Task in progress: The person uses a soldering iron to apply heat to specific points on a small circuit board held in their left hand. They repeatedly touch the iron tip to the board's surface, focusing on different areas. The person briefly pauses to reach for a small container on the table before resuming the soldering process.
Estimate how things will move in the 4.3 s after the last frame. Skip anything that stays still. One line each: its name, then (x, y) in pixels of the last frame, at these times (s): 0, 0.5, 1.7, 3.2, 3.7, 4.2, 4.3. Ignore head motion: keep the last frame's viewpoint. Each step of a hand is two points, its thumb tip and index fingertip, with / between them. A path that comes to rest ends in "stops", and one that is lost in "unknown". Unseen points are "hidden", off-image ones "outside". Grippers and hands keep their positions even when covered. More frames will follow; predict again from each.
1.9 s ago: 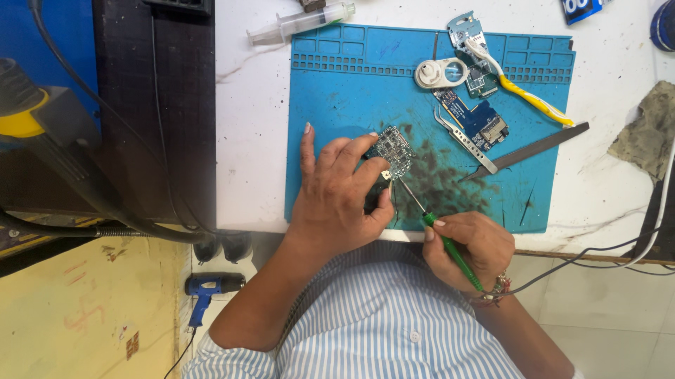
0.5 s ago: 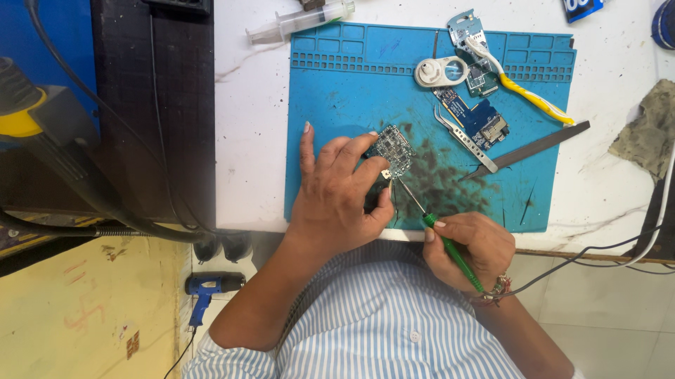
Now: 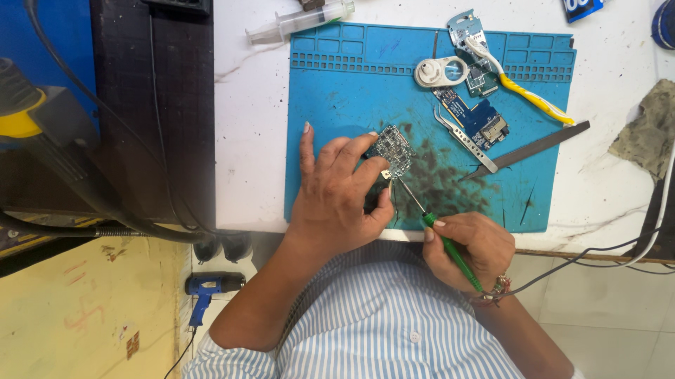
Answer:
small green circuit board: (390, 153) (390, 153) (389, 154) (387, 162) (391, 171) stops
green-handled soldering iron: (441, 235) (440, 234) (440, 233) (451, 226) (453, 226) (450, 234) (451, 234)
left hand: (388, 194)/(381, 165) (386, 193)/(381, 164) (386, 194)/(381, 166) (391, 198)/(379, 150) (391, 196)/(383, 146) (389, 194)/(391, 155) (391, 195)/(390, 154)
right hand: (431, 227)/(440, 226) (430, 224)/(440, 225) (430, 223)/(440, 223) (444, 222)/(454, 219) (444, 221)/(455, 217) (442, 224)/(453, 223) (443, 223)/(454, 223)

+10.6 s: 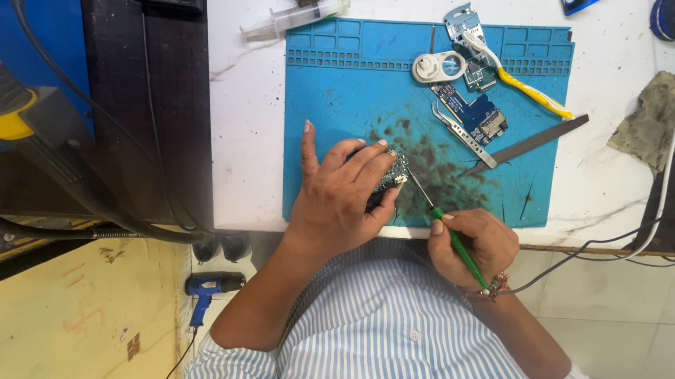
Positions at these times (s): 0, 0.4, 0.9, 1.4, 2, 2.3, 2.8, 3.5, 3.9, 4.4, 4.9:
small green circuit board: (394, 171) (395, 171) (395, 171) (391, 163) (393, 152) stops
left hand: (394, 190)/(391, 156) (393, 191)/(390, 157) (394, 190)/(390, 156) (382, 189)/(394, 153) (387, 192)/(382, 148) (387, 205)/(384, 182) stops

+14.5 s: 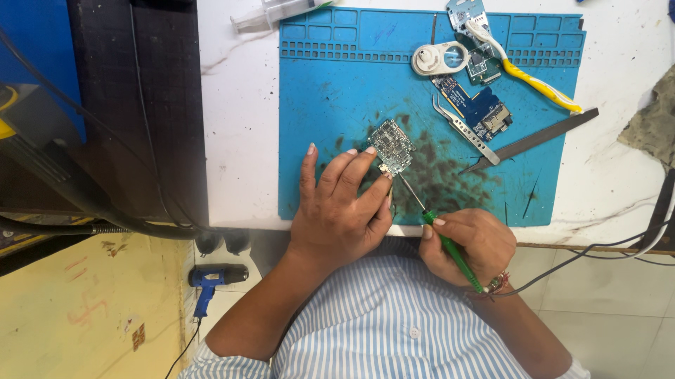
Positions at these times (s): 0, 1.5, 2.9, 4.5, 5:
small green circuit board: (389, 147) (389, 148) (390, 148) (399, 150) (400, 155)
green-handled soldering iron: (441, 233) (442, 234) (460, 232) hidden hidden
left hand: (386, 198)/(385, 178) (386, 198)/(385, 177) (387, 198)/(385, 177) (396, 207)/(395, 180) (397, 211)/(398, 182)
right hand: (429, 221)/(441, 223) (431, 220)/(442, 224) (448, 220)/(461, 220) (592, 185)/(650, 168) unknown

